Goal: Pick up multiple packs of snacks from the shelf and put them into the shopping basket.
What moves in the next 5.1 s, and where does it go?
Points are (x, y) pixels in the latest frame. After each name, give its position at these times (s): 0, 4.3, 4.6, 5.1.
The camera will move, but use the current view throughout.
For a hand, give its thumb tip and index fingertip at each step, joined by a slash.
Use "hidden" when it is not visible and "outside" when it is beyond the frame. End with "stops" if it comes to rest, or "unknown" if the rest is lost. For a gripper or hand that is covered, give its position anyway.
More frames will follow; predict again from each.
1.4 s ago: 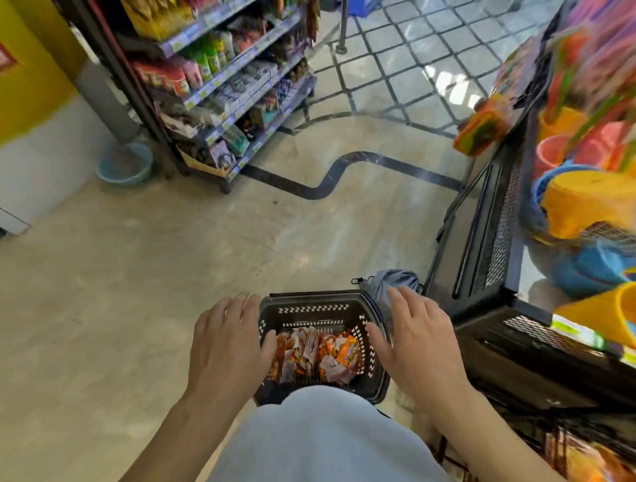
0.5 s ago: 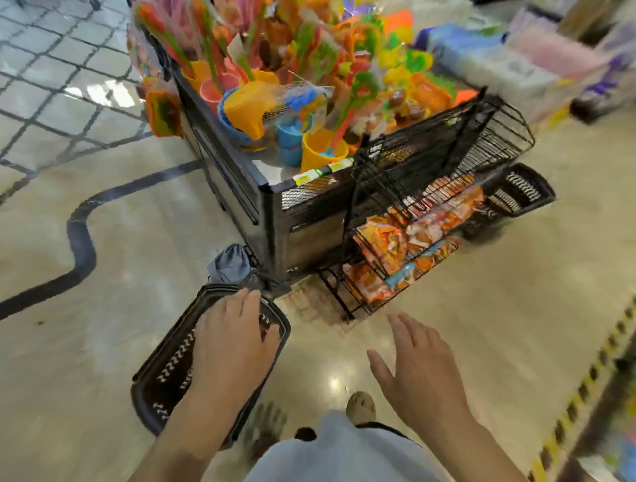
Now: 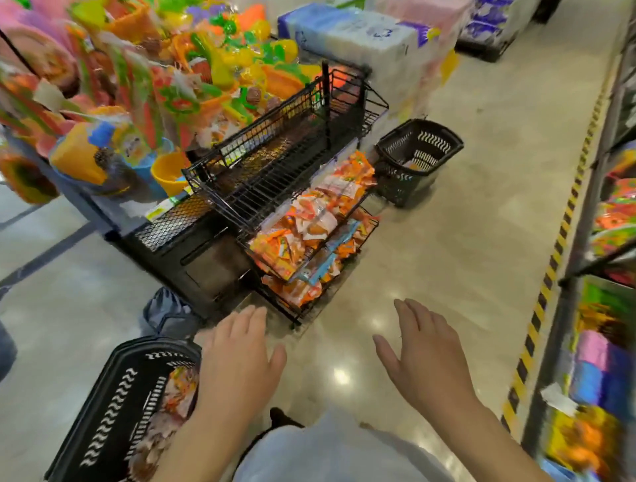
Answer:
bunch of white and orange sausage packs: hidden (318, 219) (343, 224) (391, 218)
bunch of orange snack packs with white label: hidden (361, 182) (387, 184) (440, 159)
left hand: (280, 353)/(258, 321) (319, 209)/(317, 215) (344, 211)/(331, 221) (387, 210)/(382, 214)
right hand: (381, 338)/(401, 319) (355, 179)/(357, 173) (384, 179)/(383, 172) (436, 151)/(432, 144)

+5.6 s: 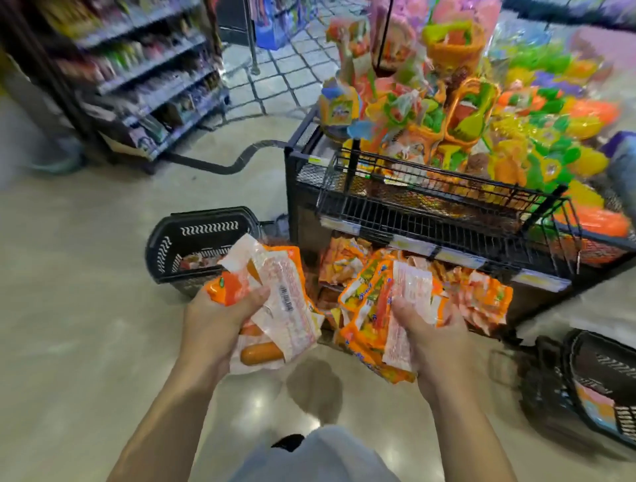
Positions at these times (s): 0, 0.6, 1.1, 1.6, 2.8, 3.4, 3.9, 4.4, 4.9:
bunch of white and orange sausage packs: (264, 303) (70, 304) (46, 211) (69, 165) (199, 272) (194, 268) stops
bunch of orange snack packs with white label: (390, 313) (214, 289) (165, 180) (162, 165) (227, 263) stops
left hand: (268, 293)/(256, 279) (66, 290)/(52, 287) (37, 200)/(29, 209) (64, 153)/(58, 161) (201, 265)/(191, 267) (175, 239)/(171, 237) (122, 171)/(117, 162) (120, 146)/(114, 132) (127, 150)/(138, 138)
right hand: (391, 303)/(413, 291) (214, 274)/(237, 262) (165, 171)/(180, 167) (162, 157)/(178, 157) (223, 258)/(239, 255) (209, 234)/(222, 229) (177, 167)/(191, 159) (181, 139)/(200, 127) (152, 207)/(181, 201)

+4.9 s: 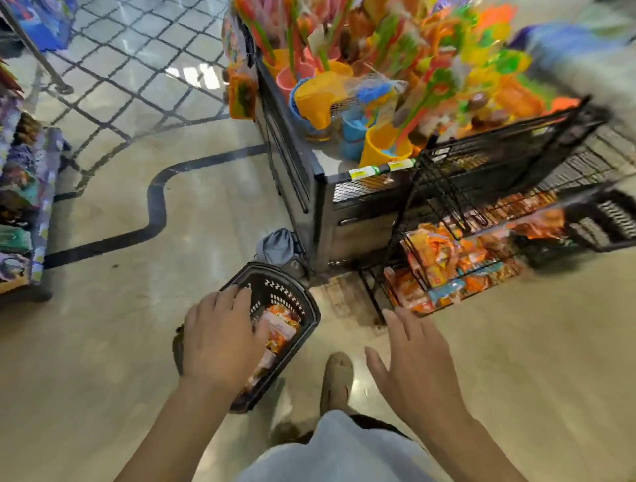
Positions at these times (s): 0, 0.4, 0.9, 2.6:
bunch of orange sausage packs with barcode: hidden hidden outside (535, 214)
left hand: (268, 310)/(248, 282) (415, 373)/(393, 333) outside/(600, 358) unknown
right hand: (367, 355)/(387, 321) (509, 430)/(535, 404) outside (531, 224)/(540, 198)

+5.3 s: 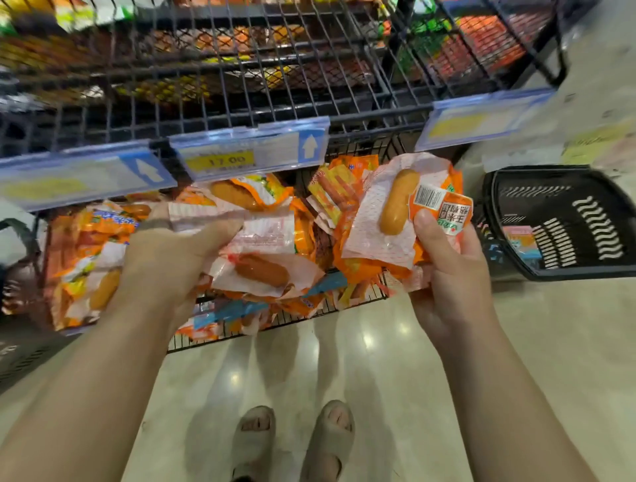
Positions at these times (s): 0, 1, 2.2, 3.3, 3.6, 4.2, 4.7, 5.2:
bunch of pale sausage packs with orange trim: (248, 238) hidden hidden outside outside outside outside outside
bunch of orange sausage packs with barcode: (402, 219) hidden hidden outside outside outside outside outside

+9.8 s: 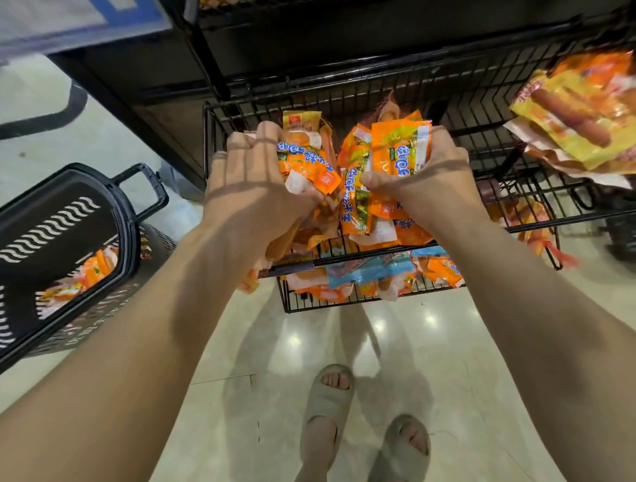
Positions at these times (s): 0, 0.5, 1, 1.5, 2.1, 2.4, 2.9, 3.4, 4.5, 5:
bunch of orange corn sausage packs with clear window: (293, 199) (273, 215) (252, 216) (171, 459) hidden hidden hidden hidden outside (57, 294)
bunch of bright orange corn sausage packs: (386, 179) (385, 182) (421, 179) (584, 366) hidden hidden hidden hidden outside (107, 272)
left hand: (316, 198)/(277, 143) (305, 180)/(267, 135) (282, 144)/(235, 128) (225, 322)/(175, 258) unknown
right hand: (361, 169)/(411, 138) (363, 169)/(405, 142) (407, 161)/(442, 140) (618, 379)/outside unknown

